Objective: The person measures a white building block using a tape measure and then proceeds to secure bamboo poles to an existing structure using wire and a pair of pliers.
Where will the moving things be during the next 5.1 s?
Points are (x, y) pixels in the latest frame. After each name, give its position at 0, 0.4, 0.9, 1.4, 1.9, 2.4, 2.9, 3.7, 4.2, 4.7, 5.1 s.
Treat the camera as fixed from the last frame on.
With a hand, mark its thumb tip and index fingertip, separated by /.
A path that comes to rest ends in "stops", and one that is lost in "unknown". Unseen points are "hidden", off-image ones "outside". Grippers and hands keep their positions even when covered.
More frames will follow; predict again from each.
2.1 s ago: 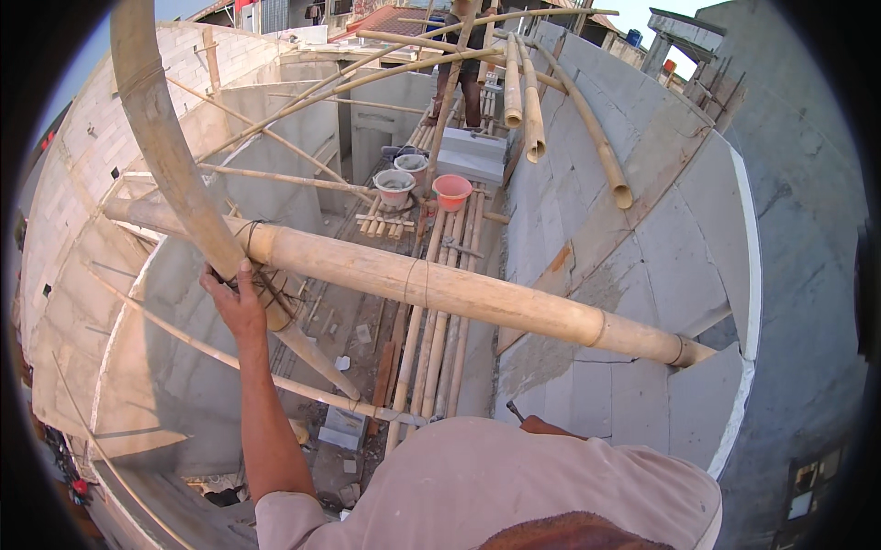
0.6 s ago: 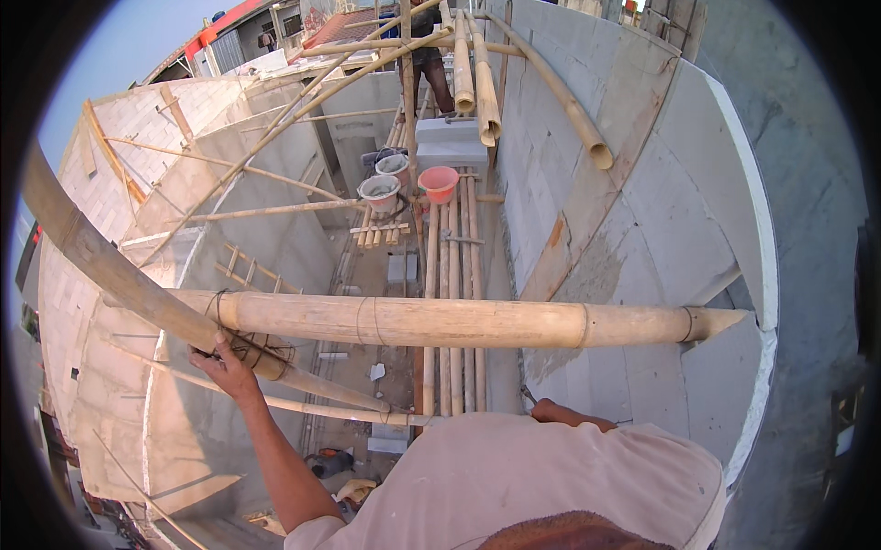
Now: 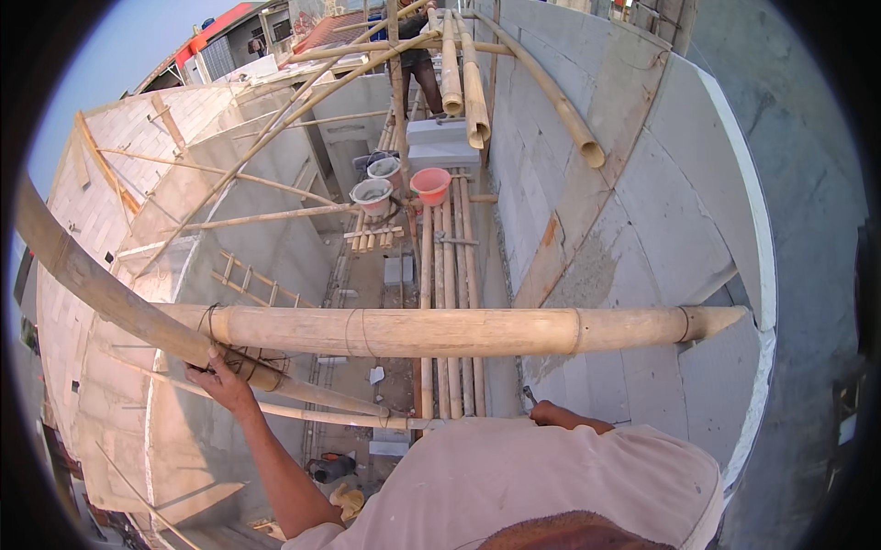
left hand: (210, 348)/(188, 351) (207, 350)/(187, 352) (204, 354)/(183, 357) (205, 350)/(183, 352) (204, 350)/(185, 352) (266, 343)/(253, 328) (339, 286)/(333, 269) (349, 302)/(345, 293) (335, 309)/(334, 303) (332, 314)/(331, 308) (337, 319)/(335, 312)

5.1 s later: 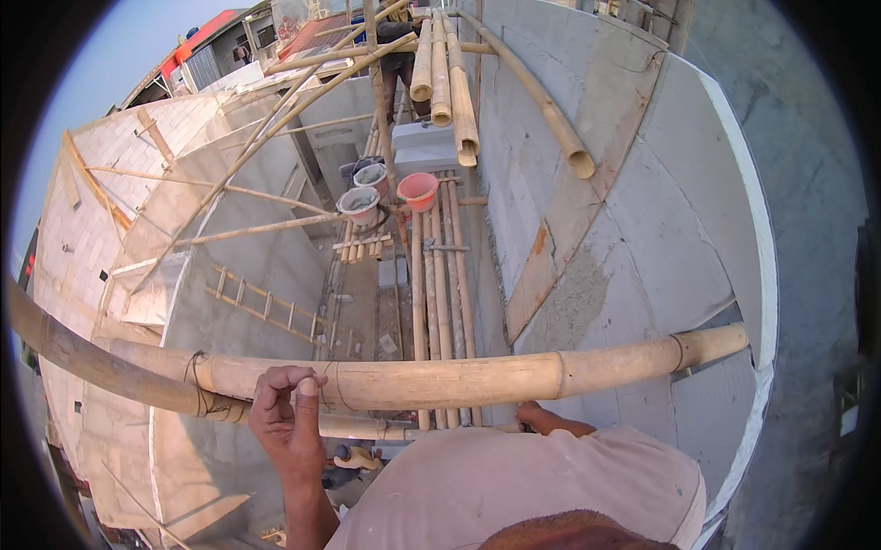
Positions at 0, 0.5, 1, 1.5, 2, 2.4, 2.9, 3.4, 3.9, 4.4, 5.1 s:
small metal hammer: hidden (528, 405) (535, 410) (547, 414) (545, 414) (553, 414) (552, 419) (550, 414) (543, 425) stops
left hand: (310, 383)/(307, 375) (314, 379)/(312, 376) (334, 371)/(332, 364) (349, 369)/(346, 364) (351, 369)/(348, 366) (354, 370)/(348, 369) (353, 369)/(347, 367) stops
right hand: (516, 419)/(518, 421) (520, 417)/(521, 418) (535, 430)/(538, 424) (538, 440)/(547, 434) (538, 434)/(546, 434) (547, 436)/(556, 436) (543, 440)/(555, 438) (538, 437)/(552, 432) (534, 448)/(546, 444) (538, 448)/(547, 442) (544, 446)/(546, 442)

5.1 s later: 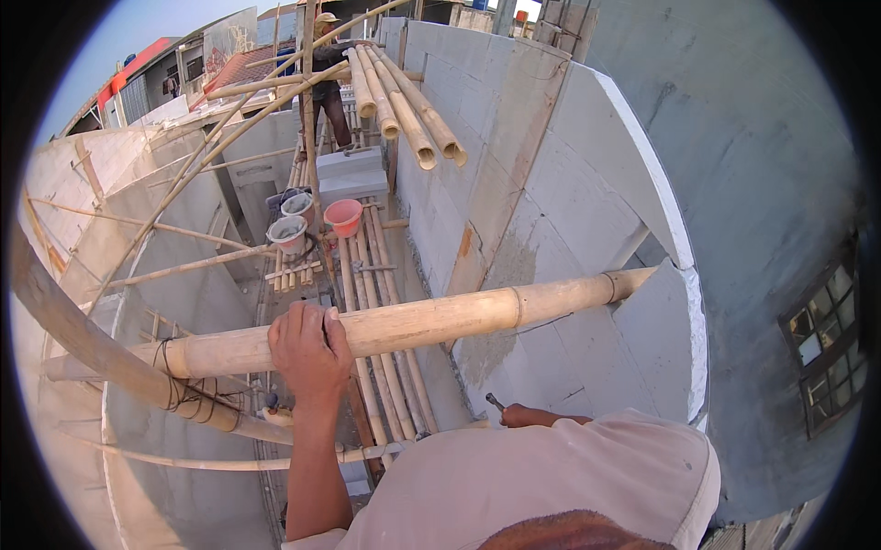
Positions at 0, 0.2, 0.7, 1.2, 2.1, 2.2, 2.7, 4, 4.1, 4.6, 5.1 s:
small metal hammer: (498, 406) (497, 404) (499, 410) (482, 401) (480, 404) (482, 404) (480, 407) (473, 406) (471, 406) (470, 402) (477, 408)
left hand: (331, 316)/(326, 319) (330, 320)/(325, 319) outside outside (267, 305)/(253, 291) (261, 290)/(248, 278) (278, 296)/(273, 289) (277, 304)/(269, 296) (277, 305)/(269, 296) (272, 301)/(265, 298) (284, 317)/(274, 323)
right hand: (507, 427)/(507, 424) (495, 423)/(501, 424) (497, 427)/(504, 430) (491, 420)/(494, 417) (490, 424)/(494, 421) (490, 424)/(494, 421) (488, 422)/(490, 420) (475, 429)/(478, 426) (474, 427)/(477, 424) (473, 421)/(477, 416) (478, 427)/(482, 425)

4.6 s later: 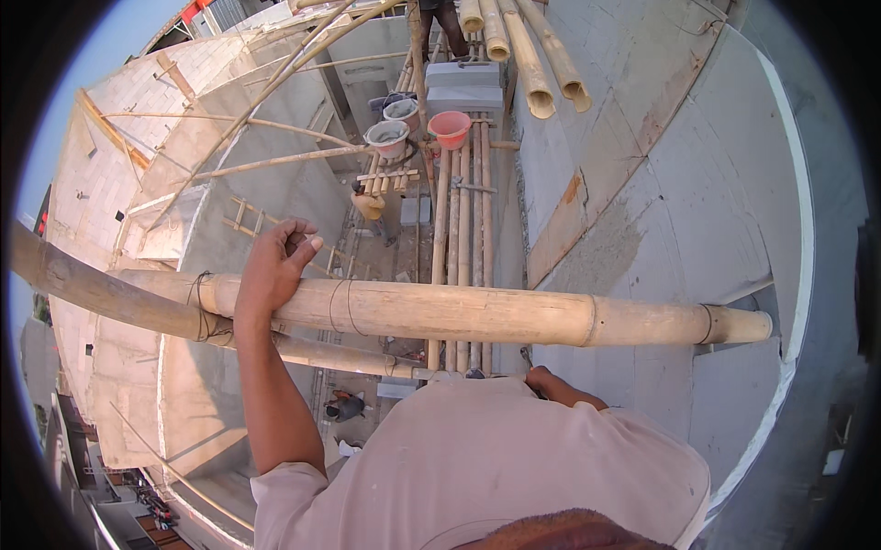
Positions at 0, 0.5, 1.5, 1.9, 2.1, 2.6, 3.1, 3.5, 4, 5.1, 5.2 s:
left hand: (317, 238)/(313, 231) (331, 255)/(324, 255) (337, 244)/(332, 234) (338, 247)/(329, 238) (339, 244)/(331, 234) (340, 242)/(332, 232) (337, 244)/(330, 233) (334, 246)/(329, 233) (335, 244)/(330, 238) (338, 244)/(333, 233) (342, 243)/(337, 231)

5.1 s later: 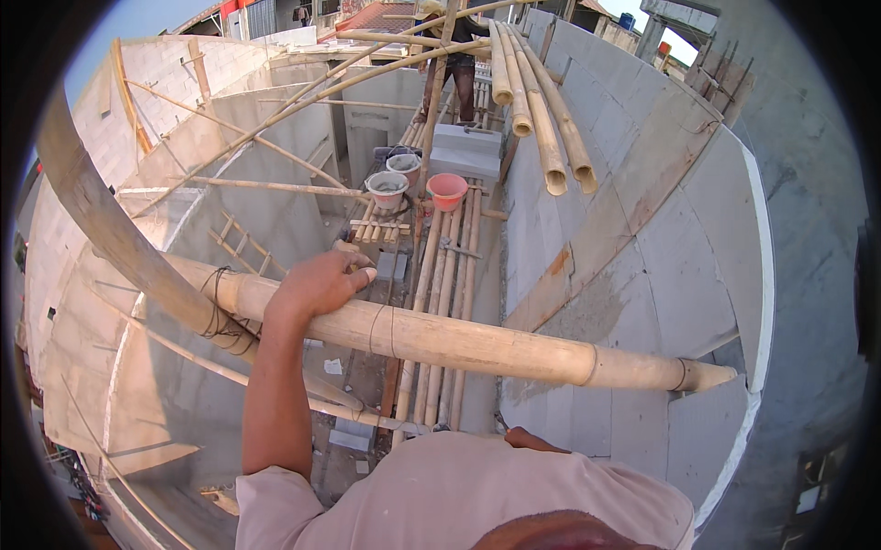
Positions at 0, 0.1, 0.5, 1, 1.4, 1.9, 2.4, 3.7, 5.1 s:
small metal hammer: (504, 425) (502, 426) (505, 425) (507, 425) (508, 425) (501, 423) (486, 416) (499, 429) (501, 433)
left hand: (371, 274)/(361, 264) (376, 274)/(366, 263) (373, 272)/(366, 262) (373, 270)/(365, 261) (374, 270)/(364, 258) (371, 271)/(362, 260) (478, 291)/(467, 271) (480, 300)/(468, 282) (503, 310)/(510, 288)

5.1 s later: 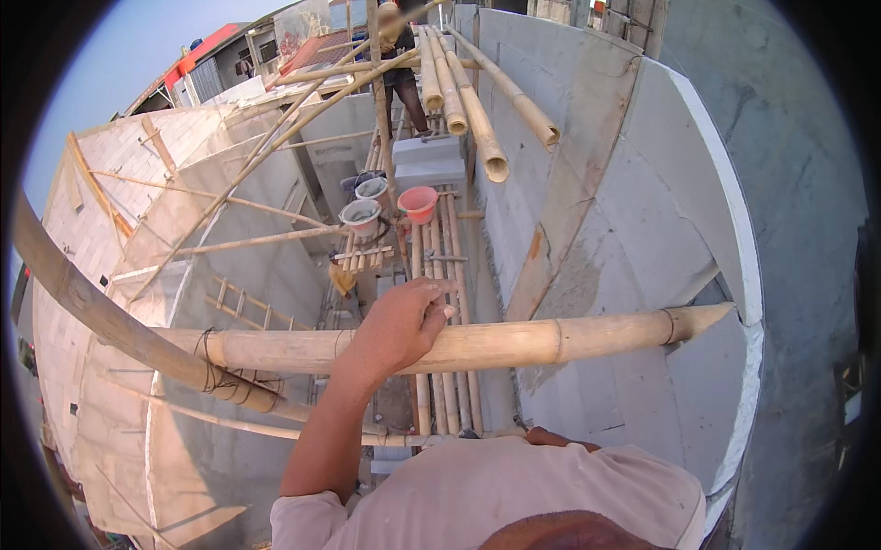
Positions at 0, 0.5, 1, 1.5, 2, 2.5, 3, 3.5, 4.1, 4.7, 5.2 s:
small metal hammer: (522, 425) (510, 418) (526, 419) (519, 415) (515, 415) (518, 414) (520, 412) (521, 413) (529, 414) (532, 407) (523, 406)
left hand: (446, 310)/(451, 287) (438, 317)/(440, 305) (441, 316)/(443, 305) (449, 313)/(451, 304) (444, 317)/(445, 305) (445, 316)/(446, 305) (447, 317)/(447, 308) (447, 315)/(448, 304) (449, 317)/(447, 304) (446, 317)/(446, 303) (412, 427)/(412, 429)
right hand: (525, 443)/(526, 441) (511, 432)/(515, 432) (523, 440)/(529, 439) (522, 434)/(524, 432) (522, 434)/(523, 433) (519, 435)/(522, 434) (522, 430)/(527, 430) (523, 434)/(528, 431) (525, 431)/(530, 430) (528, 430)/(533, 426) (532, 424)/(537, 421)

